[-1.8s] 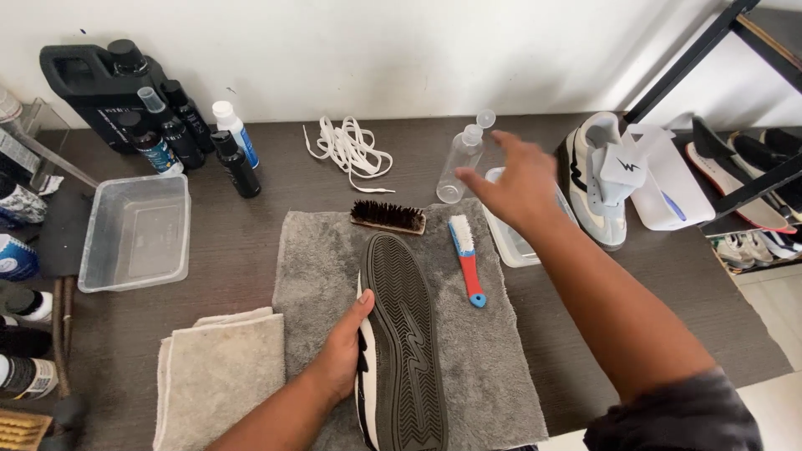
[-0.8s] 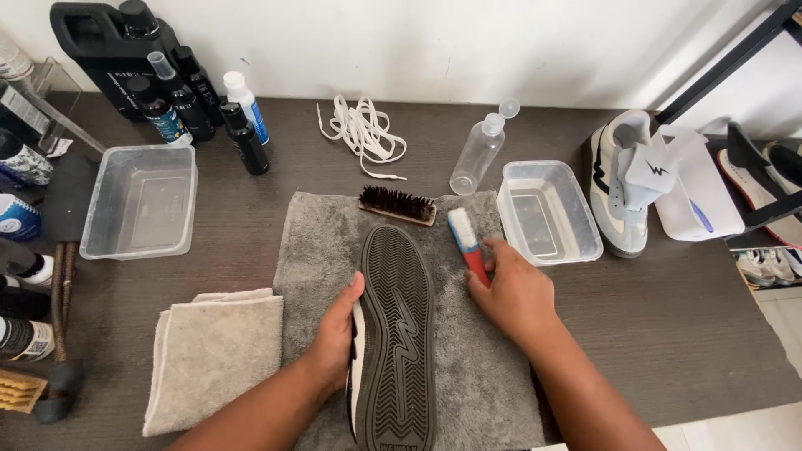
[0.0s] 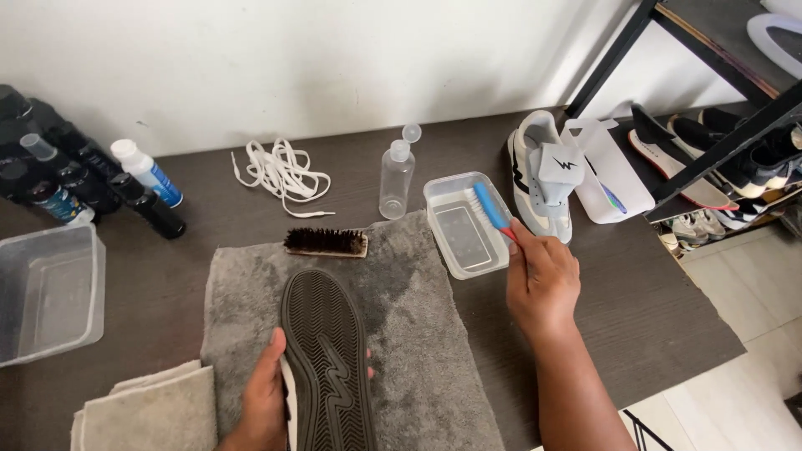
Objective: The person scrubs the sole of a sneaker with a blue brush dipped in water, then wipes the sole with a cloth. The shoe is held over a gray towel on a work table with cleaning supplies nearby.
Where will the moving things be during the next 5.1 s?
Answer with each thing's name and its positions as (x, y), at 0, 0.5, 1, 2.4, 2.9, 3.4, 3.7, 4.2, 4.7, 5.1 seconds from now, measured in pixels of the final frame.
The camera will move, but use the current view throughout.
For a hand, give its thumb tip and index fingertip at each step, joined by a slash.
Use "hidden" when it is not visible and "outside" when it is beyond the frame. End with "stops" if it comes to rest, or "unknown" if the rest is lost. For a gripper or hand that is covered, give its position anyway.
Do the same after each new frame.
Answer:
blue and red brush: (500, 222) (484, 232) (481, 235) (498, 216) stops
right hand: (518, 246)/(515, 223) (499, 246)/(494, 233) (498, 248)/(491, 236) (521, 239)/(514, 220) (519, 242)/(519, 219) (520, 242)/(518, 220) (520, 244)/(526, 218) stops

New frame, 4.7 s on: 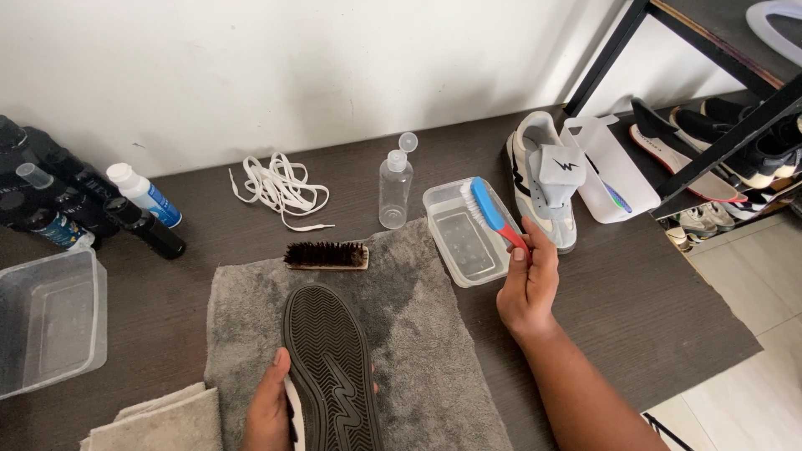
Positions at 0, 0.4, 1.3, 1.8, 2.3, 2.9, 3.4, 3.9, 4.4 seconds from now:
right hand: (520, 251)/(529, 222) (520, 252)/(529, 223) (518, 251)/(529, 222) (519, 253)/(520, 225) (518, 251)/(527, 221) (523, 251)/(550, 222) (524, 247)/(544, 219) (520, 249)/(539, 220) (522, 250)/(550, 220)

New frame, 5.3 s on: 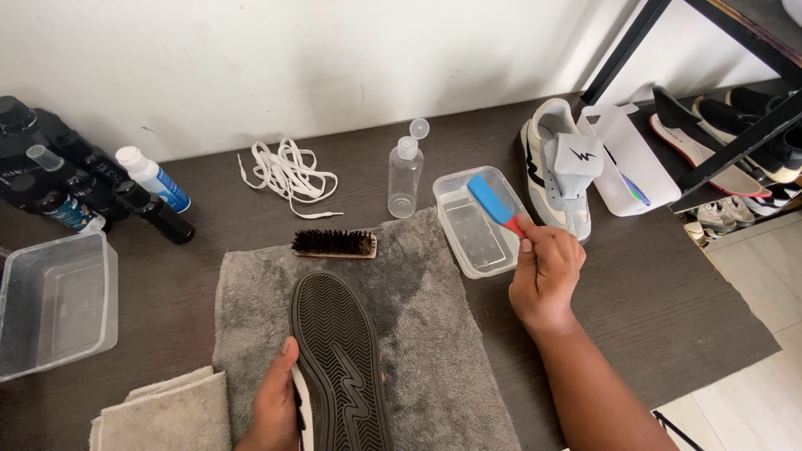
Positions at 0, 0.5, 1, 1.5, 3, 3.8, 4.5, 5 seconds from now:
sneaker with dark patterned sole: (340, 367) (339, 367) (339, 368) (339, 369) (369, 403) (368, 390) (376, 379) (379, 386)
blue and red brush: (506, 218) (515, 216) (521, 213) (521, 213) (490, 263) (373, 300) (368, 298) (368, 315)
left hand: (288, 339)/(330, 331) (289, 339)/(332, 328) (290, 342)/(335, 334) (288, 342)/(331, 333) (323, 366)/(375, 368) (327, 361)/(374, 354) (340, 358)/(350, 342) (343, 379)/(347, 343)
right hand: (530, 240)/(521, 220) (534, 240)/(526, 218) (541, 241)/(554, 214) (539, 244)/(557, 213) (526, 271)/(498, 255) (358, 281)/(374, 285) (354, 292)/(361, 293) (347, 303)/(362, 305)

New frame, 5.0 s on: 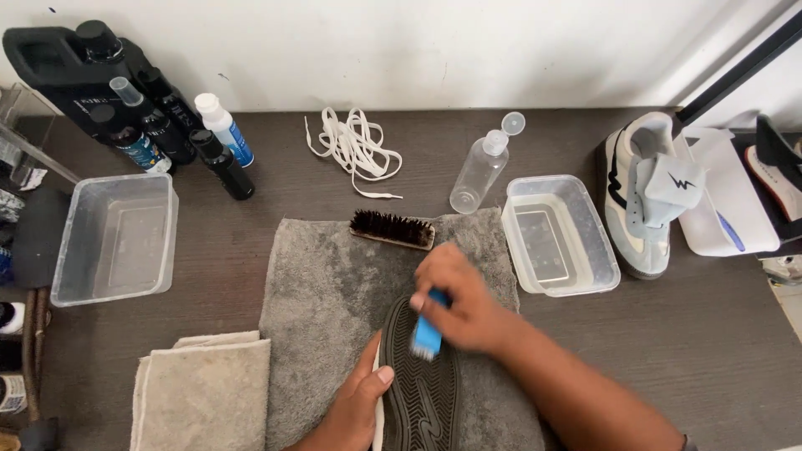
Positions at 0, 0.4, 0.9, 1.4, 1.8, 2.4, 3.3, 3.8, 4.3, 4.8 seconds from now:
blue and red brush: (432, 314) (433, 324) (439, 299) (439, 330) (432, 318) (429, 323) (433, 290) (423, 315) (427, 291) (415, 323)
left hand: (385, 367)/(389, 329) (380, 370)/(397, 327) (373, 375)/(386, 328) (371, 340)/(405, 319) (374, 343)/(405, 319) (376, 342)/(398, 317) (381, 340)/(407, 322) (371, 339)/(404, 322) (376, 341)/(402, 326) (378, 341)/(398, 321)
right hand: (414, 298)/(426, 302) (416, 313)/(421, 317) (429, 280)/(435, 289) (425, 316)/(425, 321) (420, 299)/(424, 303) (414, 298)/(426, 305) (422, 267)/(438, 274) (405, 293)/(425, 300) (414, 268)/(432, 273) (394, 298)/(416, 306)

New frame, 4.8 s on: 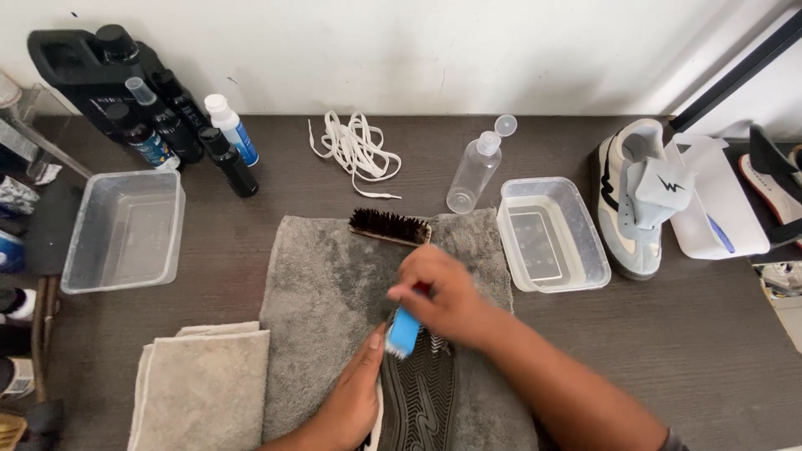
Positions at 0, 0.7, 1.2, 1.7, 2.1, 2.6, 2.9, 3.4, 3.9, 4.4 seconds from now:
sneaker with dark patterned sole: (415, 385) (417, 387) (417, 383) (415, 384) (413, 379) (412, 379) (410, 377) (391, 379) (387, 371) (371, 361)
blue and red brush: (409, 316) (409, 317) (416, 303) (418, 312) (426, 292) (419, 318) (419, 320) (421, 295) (420, 277) (417, 291)
left hand: (373, 335)/(394, 319) (375, 332)/(404, 321) (377, 333)/(402, 322) (370, 334)/(398, 322) (368, 329)/(395, 316) (368, 330)/(396, 318) (367, 329)/(397, 318) (357, 323)/(394, 307) (364, 312)/(381, 291) (349, 308)/(373, 300)
right hand: (389, 292)/(410, 300) (390, 289)/(411, 296) (401, 278)/(419, 284) (399, 291)/(414, 295) (413, 267)/(428, 274) (399, 295)/(412, 300) (401, 293)/(415, 298) (437, 289)/(399, 273) (433, 264)/(408, 255) (413, 285)/(402, 273)

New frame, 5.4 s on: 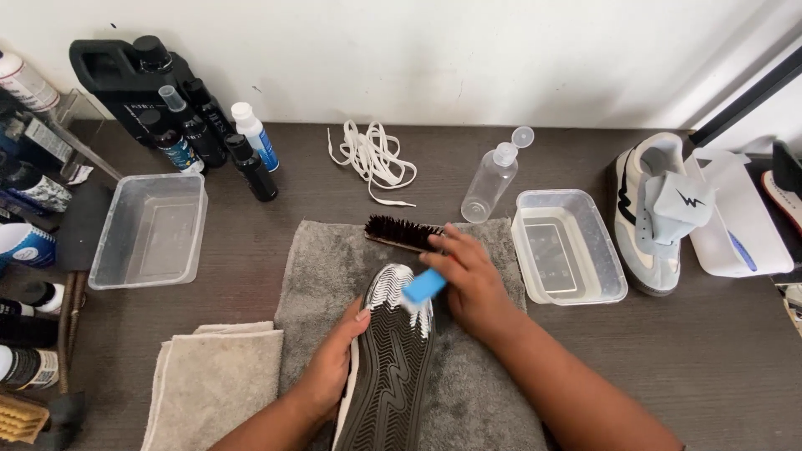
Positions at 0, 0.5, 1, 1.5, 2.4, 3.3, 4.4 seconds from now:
sneaker with dark patterned sole: (388, 361) (390, 363) (393, 363) (394, 364) (395, 370) (396, 377) (403, 378)
blue and red brush: (434, 278) (424, 306) (432, 278) (426, 301) (425, 299) (419, 321) (425, 317)
left hand: (367, 315)/(388, 295) (371, 317)/(380, 277) (364, 306)/(382, 278) (366, 310)/(382, 279) (372, 313)/(390, 284) (378, 315)/(394, 286) (386, 320)/(400, 287)
right hand: (444, 268)/(424, 256) (430, 292)/(407, 285) (446, 264)/(421, 258) (431, 284)/(409, 280) (424, 287)/(410, 282) (420, 313)/(402, 301) (420, 300)/(422, 301)

